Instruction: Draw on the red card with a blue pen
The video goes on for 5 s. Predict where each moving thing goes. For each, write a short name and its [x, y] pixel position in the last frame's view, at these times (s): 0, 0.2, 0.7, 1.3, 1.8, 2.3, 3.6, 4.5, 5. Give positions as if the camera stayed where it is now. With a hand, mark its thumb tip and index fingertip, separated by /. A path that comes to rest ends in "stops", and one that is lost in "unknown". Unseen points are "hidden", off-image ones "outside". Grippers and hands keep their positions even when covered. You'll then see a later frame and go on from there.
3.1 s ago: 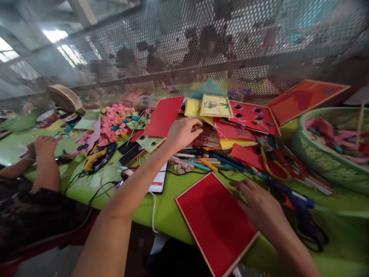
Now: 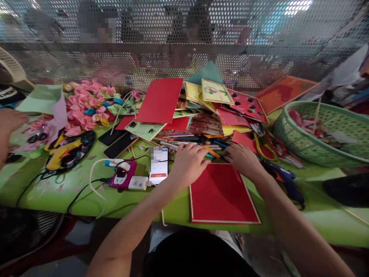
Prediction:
blue pen: hidden hidden [230, 151] [230, 157] [241, 163] [262, 150] [236, 173] [221, 177] [220, 177]
left hand: [208, 160]/[208, 153] [206, 157]/[207, 151] [202, 158]/[204, 155] [213, 164]/[211, 161] [225, 175]/[217, 171] [218, 169]/[211, 170] [204, 214]/[207, 206] stops
right hand: [226, 156]/[225, 155] [228, 155]/[227, 155] [237, 152]/[237, 151] [239, 155]/[236, 152] [230, 164]/[226, 165] [258, 143]/[257, 144] [230, 169]/[228, 169] [213, 174]/[217, 177] [212, 174]/[216, 177]

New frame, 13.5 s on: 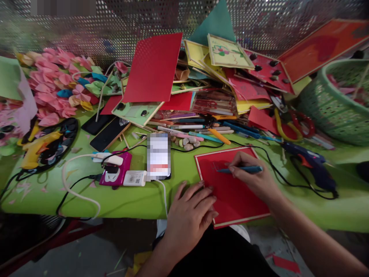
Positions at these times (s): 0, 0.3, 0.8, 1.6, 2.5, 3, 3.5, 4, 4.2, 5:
blue pen: [239, 170] [241, 167] [239, 166] [238, 165] [240, 165] [242, 167] [243, 168] [246, 162] [245, 163] [238, 166]
right hand: [229, 167]/[234, 172] [232, 164]/[237, 170] [230, 162]/[234, 166] [230, 162]/[234, 167] [232, 161]/[237, 166] [233, 163]/[240, 169] [233, 165]/[240, 170] [235, 160]/[233, 157] [233, 162]/[232, 162] [227, 164]/[230, 166]

